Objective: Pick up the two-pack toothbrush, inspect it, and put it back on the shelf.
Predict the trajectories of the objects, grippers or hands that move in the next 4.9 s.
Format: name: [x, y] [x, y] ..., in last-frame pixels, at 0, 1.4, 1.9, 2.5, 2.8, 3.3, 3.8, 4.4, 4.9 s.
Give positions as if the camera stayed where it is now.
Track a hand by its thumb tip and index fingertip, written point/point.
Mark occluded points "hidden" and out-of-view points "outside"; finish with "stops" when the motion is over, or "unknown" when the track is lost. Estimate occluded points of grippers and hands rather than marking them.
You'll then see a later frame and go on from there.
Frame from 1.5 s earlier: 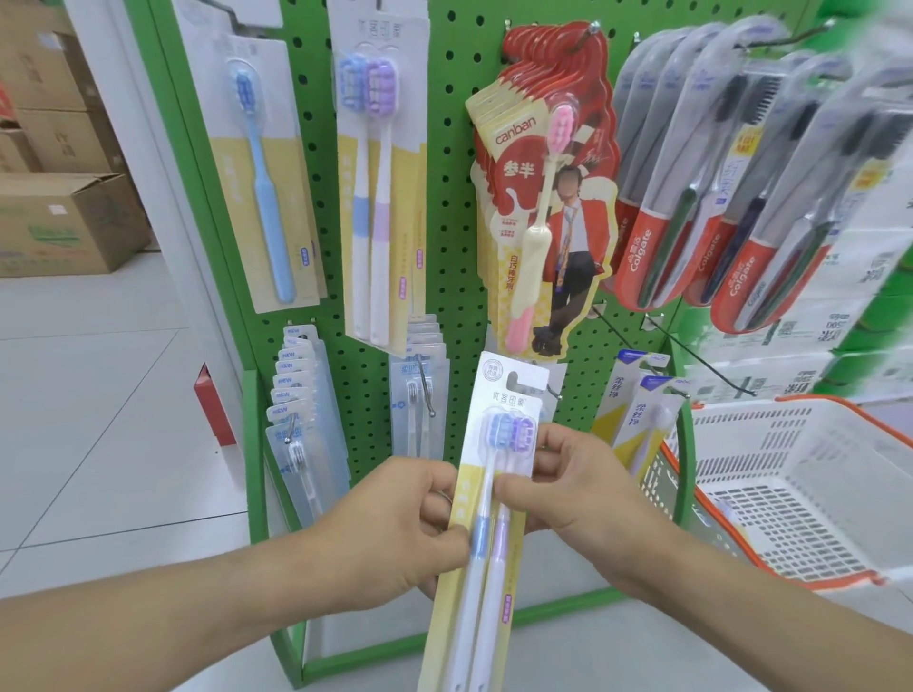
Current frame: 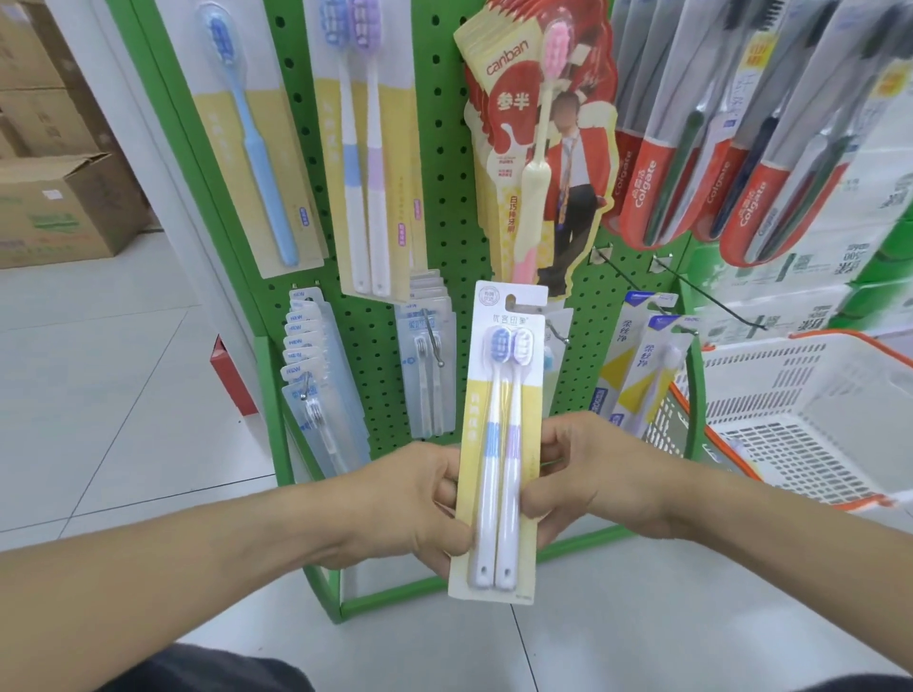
blue and purple toothbrush two-pack: [501, 444] [467, 486] [470, 547] [487, 559] [491, 581] [504, 617] [498, 609] [509, 588] [517, 575]
left hand: [457, 545]/[509, 509] [487, 481]/[467, 501] [456, 532]/[494, 540] [475, 447]/[478, 437] [483, 443]/[481, 414] [474, 447]/[467, 435] [471, 450]/[465, 437] [463, 438]/[457, 426] [460, 422]/[448, 411]
right hand: [522, 517]/[488, 490] [530, 607]/[498, 556] [484, 527]/[508, 499] [506, 461]/[501, 443] [514, 441]/[508, 428] [509, 461]/[500, 447] [500, 461]/[499, 467] [494, 495]/[487, 465] [496, 506]/[492, 449]

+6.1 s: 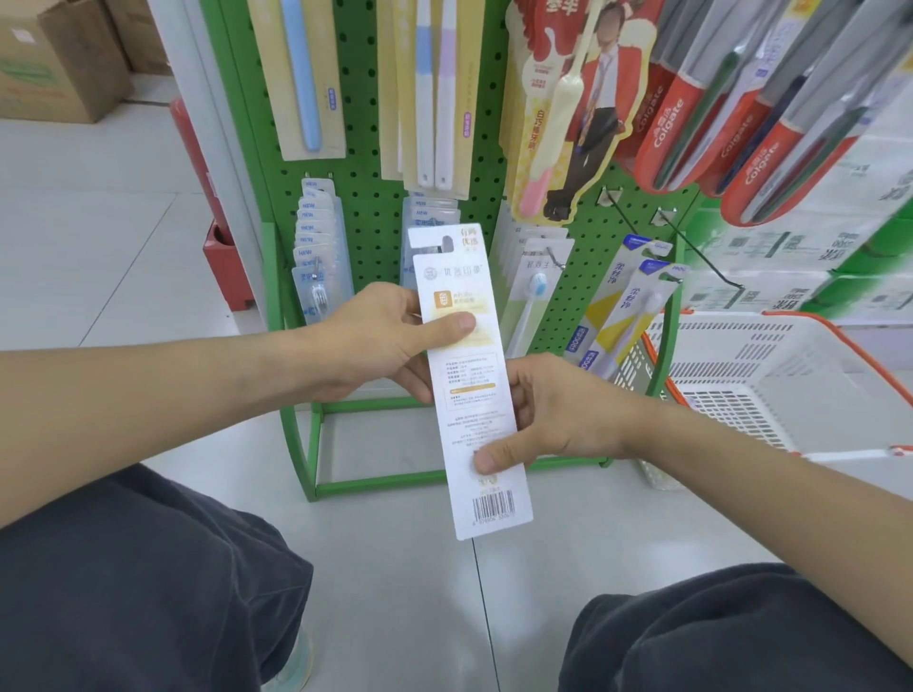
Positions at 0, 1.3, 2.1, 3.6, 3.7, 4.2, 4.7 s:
blue and purple toothbrush two-pack: [469, 378] [430, 376] [441, 219] [429, 6] [428, 7] outside outside
left hand: [469, 326]/[471, 340] [461, 376]/[456, 390] [431, 275]/[453, 244] outside outside outside outside
right hand: [481, 464]/[461, 422] [461, 482]/[433, 397] [432, 275]/[461, 238] [440, 77]/[490, 27] [437, 75]/[498, 16] [433, 68]/[471, 10] [390, 45]/[459, 3]

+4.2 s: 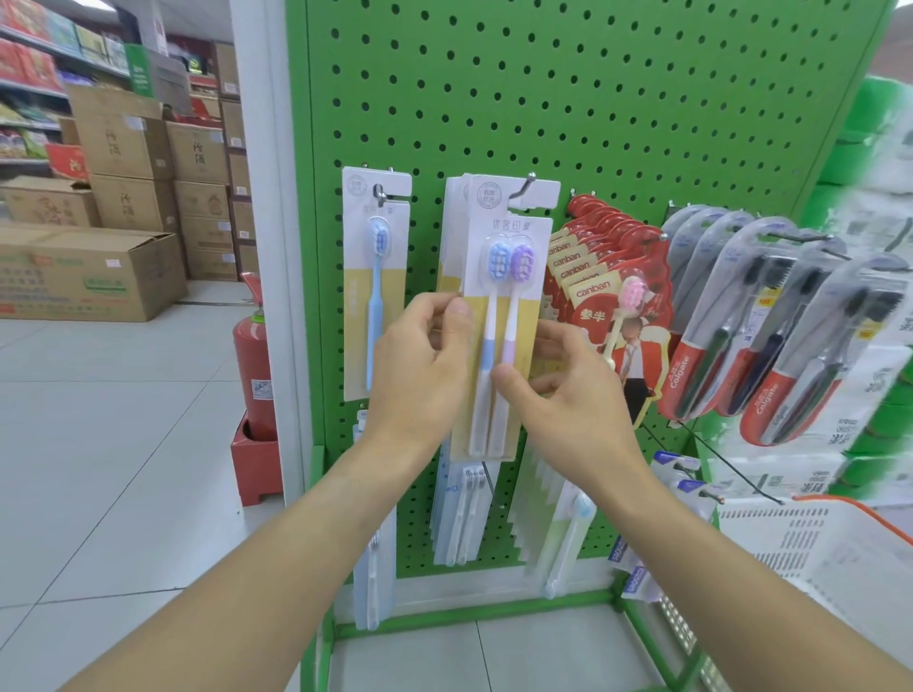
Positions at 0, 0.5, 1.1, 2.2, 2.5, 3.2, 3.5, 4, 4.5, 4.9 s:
blue and purple toothbrush two-pack: [499, 328] [517, 333] [520, 335] [514, 334] [509, 328] [527, 378] stops
orange and gray toothbrush two-pack: hidden hidden [471, 307] [443, 331] [384, 440] outside outside outside outside outside
left hand: [459, 302]/[470, 298] [484, 309]/[495, 312] [472, 309]/[466, 303] [416, 332]/[417, 332] [349, 411]/[362, 394] [494, 556]/[497, 565] [532, 588]/[541, 595] [517, 653]/[542, 600] [516, 637]/[538, 616] [531, 649]/[554, 623]
right hand: [499, 362]/[524, 319] [468, 353]/[518, 321] [475, 366]/[529, 338] [459, 367]/[525, 323] [470, 373]/[555, 293] [537, 609]/[524, 553] [566, 615]/[553, 599] [562, 629]/[552, 595] [564, 623]/[553, 573] [571, 619]/[561, 555]

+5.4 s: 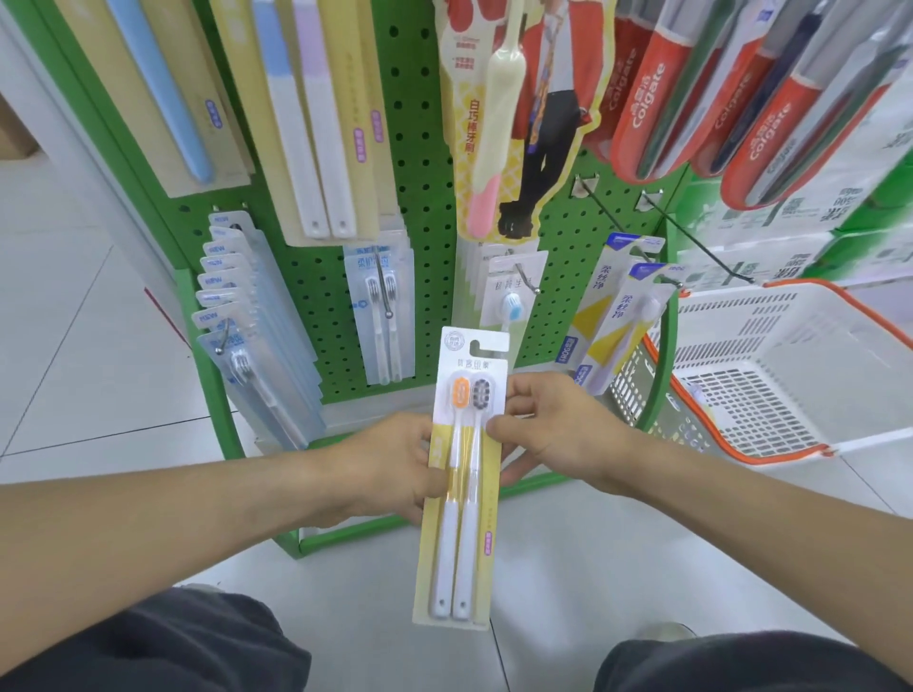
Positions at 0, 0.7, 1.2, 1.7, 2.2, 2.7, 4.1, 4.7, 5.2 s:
orange and gray toothbrush two-pack: [462, 478] [455, 469] [450, 463] [436, 487] [433, 471] [425, 438] [472, 512] [446, 525] [451, 532]
left hand: [445, 489]/[481, 462] [427, 541]/[473, 480] [434, 552]/[473, 532] [439, 457]/[448, 452] [425, 430]/[436, 433] [415, 406]/[427, 405] [432, 408]/[422, 416] [436, 416]/[468, 422] [442, 416]/[466, 438]
right hand: [491, 431]/[477, 422] [477, 471]/[463, 455] [480, 526]/[447, 481] [451, 505]/[428, 494] [447, 523]/[430, 498] [473, 557]/[456, 525] [459, 525]/[448, 496] [438, 457]/[436, 452] [452, 391]/[451, 448]

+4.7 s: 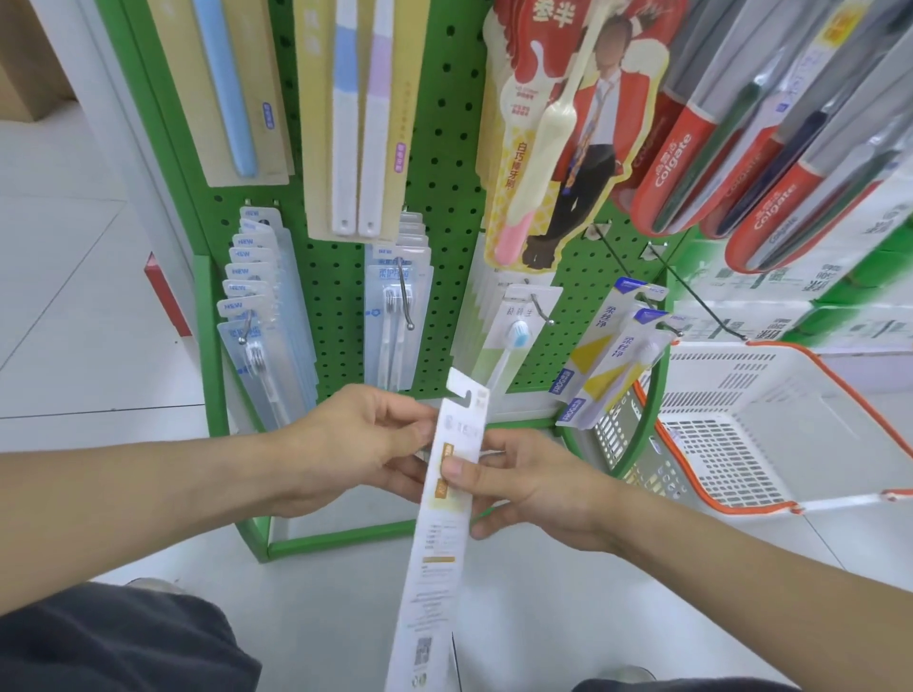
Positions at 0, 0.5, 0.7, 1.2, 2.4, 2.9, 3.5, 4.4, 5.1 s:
orange and gray toothbrush two-pack: [439, 539] [444, 547] [446, 562] [460, 526] [432, 485] [437, 462] [433, 447] [414, 474] [405, 476]
left hand: [441, 430]/[470, 440] [448, 430]/[468, 455] [458, 444]/[473, 474] [440, 407]/[464, 425] [448, 432]/[443, 405] [448, 454]/[459, 426] [437, 438]/[450, 422] [423, 469]/[428, 477] [413, 493]/[412, 503]
right hand: [441, 471]/[434, 466] [461, 407]/[450, 463] [472, 392]/[453, 485] [448, 440]/[444, 435] [444, 472]/[454, 407] [438, 488]/[433, 436] [444, 556]/[418, 477] [462, 622]/[431, 556] [403, 534]/[437, 502]

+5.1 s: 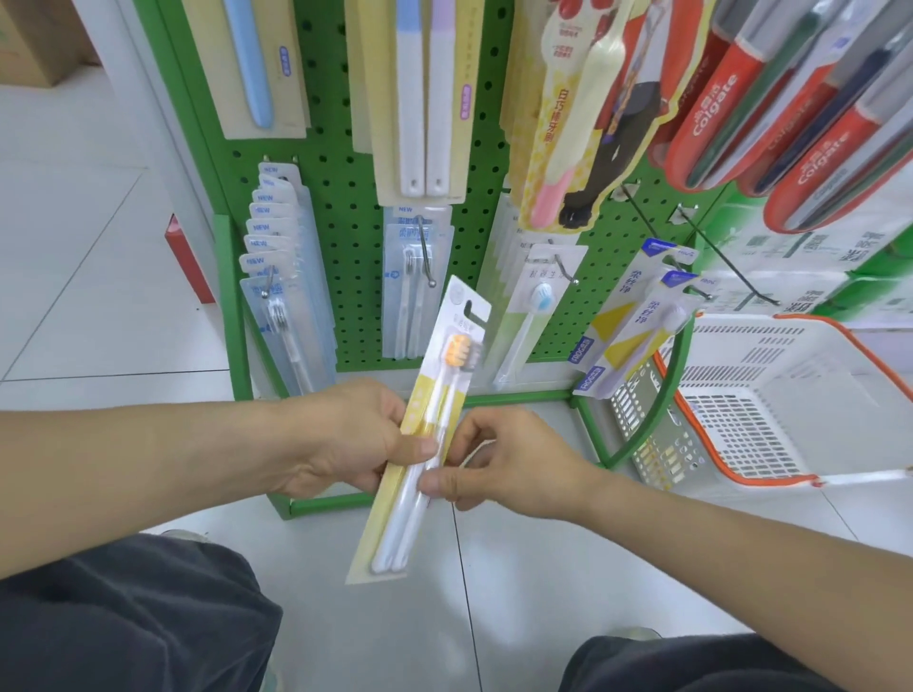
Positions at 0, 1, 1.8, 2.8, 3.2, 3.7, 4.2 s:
orange and gray toothbrush two-pack: [424, 435] [460, 40] outside outside outside outside outside
left hand: [432, 452]/[431, 462] [372, 13]/outside outside outside outside outside outside
right hand: [423, 490]/[456, 462] [418, 147]/outside outside outside outside [351, 3]/outside [404, 4]/outside

